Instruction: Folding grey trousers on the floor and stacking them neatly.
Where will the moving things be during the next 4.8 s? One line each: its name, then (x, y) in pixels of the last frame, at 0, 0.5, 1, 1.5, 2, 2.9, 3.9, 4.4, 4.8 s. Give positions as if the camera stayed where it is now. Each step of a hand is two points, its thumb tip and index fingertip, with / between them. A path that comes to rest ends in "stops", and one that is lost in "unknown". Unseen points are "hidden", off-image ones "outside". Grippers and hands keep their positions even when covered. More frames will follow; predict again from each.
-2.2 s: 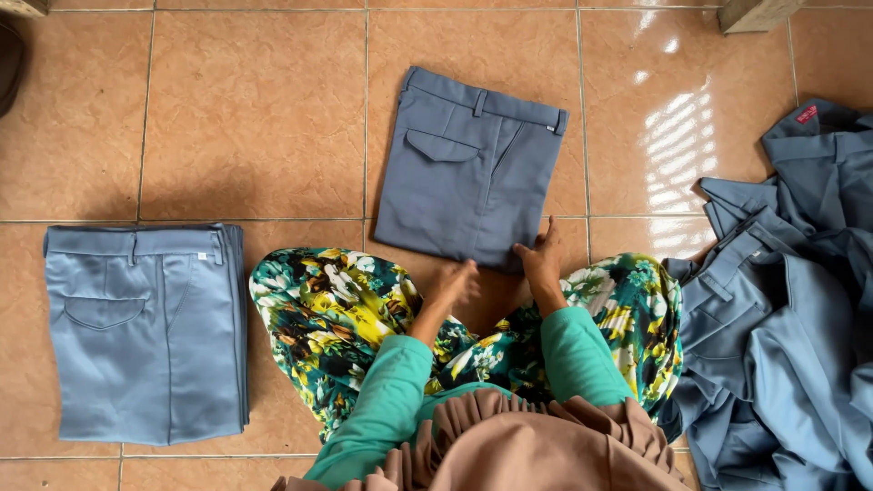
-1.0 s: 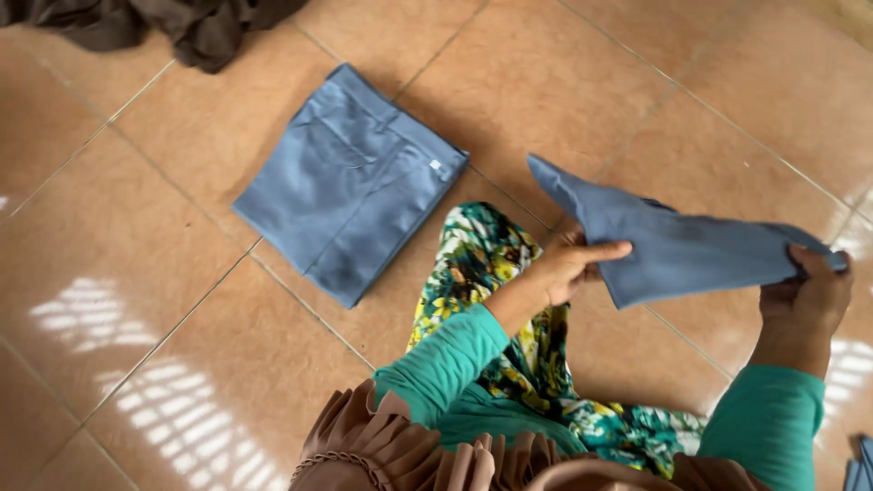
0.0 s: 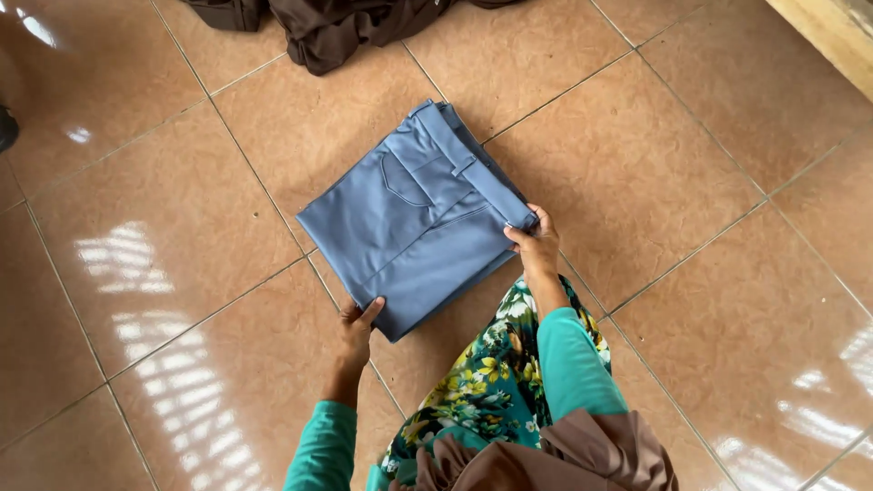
grey-blue trousers: (416, 222) (573, 281) stops
left hand: (384, 299)/(371, 285) (392, 239)/(371, 217) (495, 218)/(483, 190) (565, 213)/(555, 180) (675, 258)/(673, 224) outside outside outside outside
right hand: (504, 228)/(529, 204) (516, 220)/(533, 196) (498, 236)/(507, 202) (567, 228)/(589, 198) (663, 272)/(701, 254) outside outside outside outside

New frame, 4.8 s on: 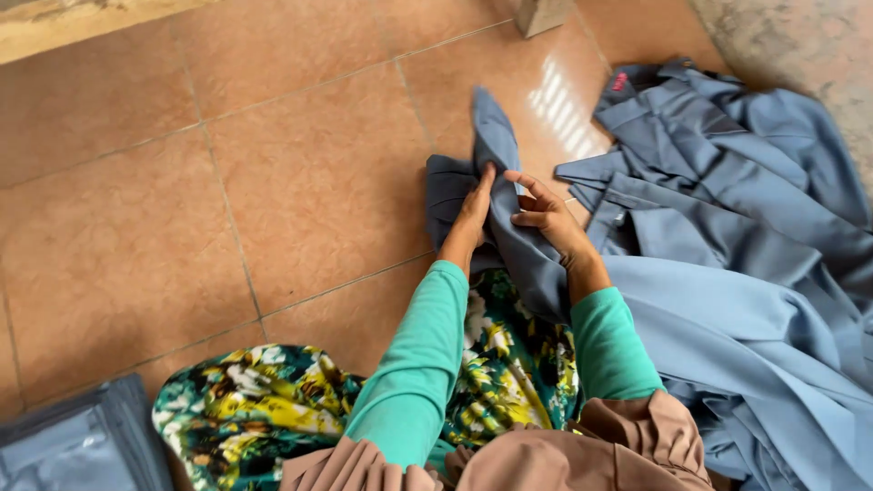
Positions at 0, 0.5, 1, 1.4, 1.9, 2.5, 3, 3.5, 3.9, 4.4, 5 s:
grey-blue trousers: (634, 307) (547, 314) (507, 325) (461, 283) (348, 264) (356, 284) (307, 265) (239, 282) (233, 265) (166, 247) (238, 270)
left hand: (487, 157)/(486, 177) (344, 219)/(372, 215) (338, 255)/(347, 273) (275, 174)/(303, 197) (81, 290)/(115, 289) (263, 299)/(311, 316) (165, 282)/(191, 290) (205, 313)/(230, 325) (196, 276)/(214, 282) (64, 279)/(87, 271) (218, 325)/(179, 345)
right hand: (521, 218)/(520, 173) (461, 231)/(418, 219) (406, 319)/(408, 304) (435, 287)/(453, 272) (360, 279)/(362, 268) (364, 308)/(360, 298) (390, 303)/(393, 293) (378, 281)/(381, 282) (398, 286)/(402, 289) (387, 193)/(367, 186) (428, 228)/(449, 209)

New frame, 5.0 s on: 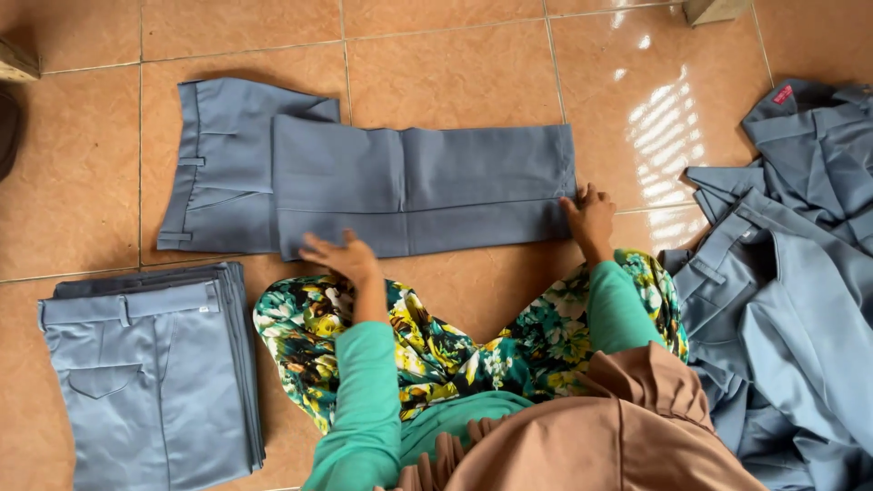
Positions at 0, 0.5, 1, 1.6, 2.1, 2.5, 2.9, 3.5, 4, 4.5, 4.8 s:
grey-blue trousers: (375, 184) (391, 187) (460, 177) (404, 187) (400, 198) (394, 205) (394, 205) (399, 209) (461, 230) (431, 240) (463, 236)
left hand: (343, 230)/(306, 237) (427, 209)/(423, 189) (560, 206)/(555, 193) (403, 189)/(417, 206) (433, 225)/(413, 197) (468, 215)/(463, 189) (444, 217)/(438, 191) (444, 261)/(429, 237) (486, 292)/(496, 279) (458, 313)/(475, 320) (485, 310)/(490, 312)
right hand: (562, 200)/(587, 187) (562, 208)/(581, 186) (681, 187)/(697, 143) (464, 197)/(478, 161) (552, 214)/(557, 201) (523, 211)/(534, 185) (580, 206)/(600, 183) (568, 249)/(580, 237) (570, 211)/(582, 195) (456, 278)/(468, 251) (500, 282)/(500, 250)

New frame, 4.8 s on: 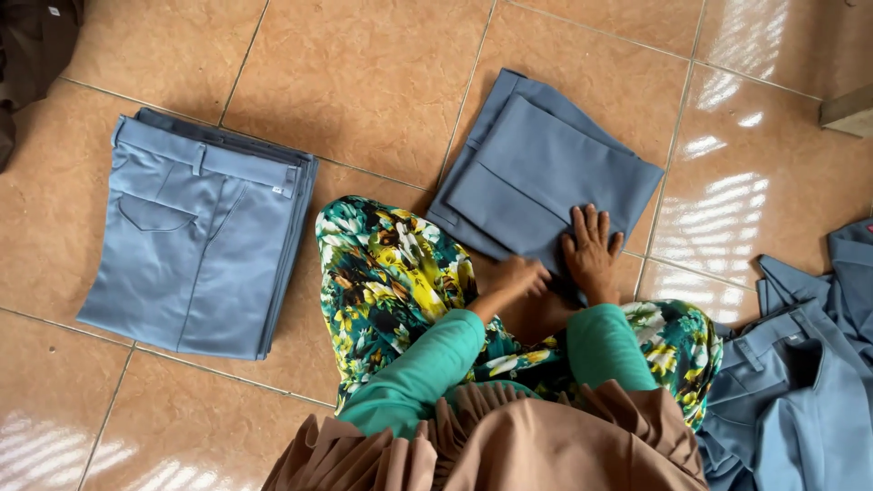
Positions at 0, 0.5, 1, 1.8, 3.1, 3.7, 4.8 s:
grey-blue trousers: (546, 184) (564, 186) (557, 180) (557, 180) (550, 187) (548, 164) (552, 193)
left hand: (540, 259)/(539, 265) (493, 187)/(481, 183) (532, 197)/(539, 168) (517, 187)/(515, 158) (513, 189)/(515, 160) (509, 183)/(507, 155) (486, 221)/(454, 209)
right hand: (564, 239)/(575, 210) (593, 242)/(600, 208) (563, 218)/(573, 185) (556, 168)/(575, 144) (658, 157)/(660, 145) (616, 165)/(636, 145) (554, 280)/(588, 231)

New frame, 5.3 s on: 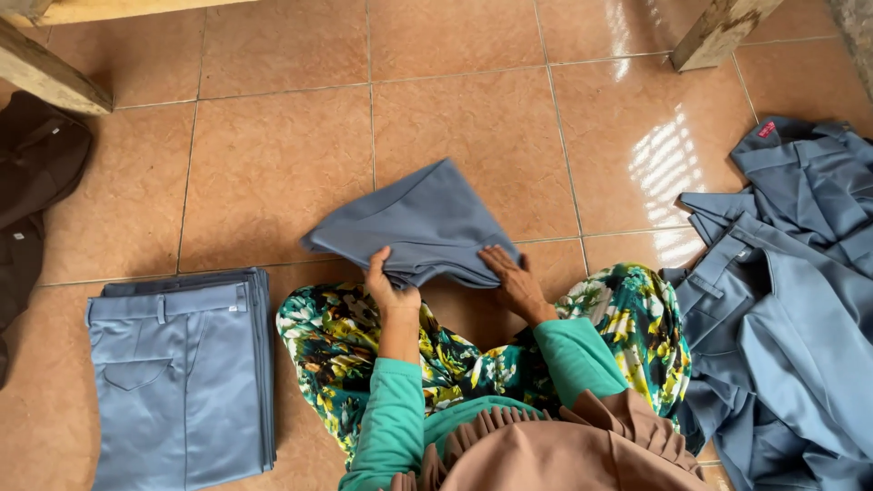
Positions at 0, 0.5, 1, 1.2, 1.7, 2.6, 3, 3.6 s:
grey-blue trousers: (416, 229) (446, 205) (454, 199) (461, 235) (464, 242) (173, 415) (179, 415) (156, 441)
left hand: (388, 243)/(373, 239) (498, 233)/(501, 253) (482, 259)/(470, 276) (486, 292)/(477, 306) (454, 296)/(454, 294) (228, 490)/outside outside (213, 407)/(177, 398)
right hand: (497, 287)/(481, 250) (496, 261)/(496, 260) (497, 239)/(509, 244) (513, 214)/(533, 225) (534, 196)/(540, 188) (239, 331)/(260, 294) (258, 338)/(275, 309) (248, 343)/(217, 325)

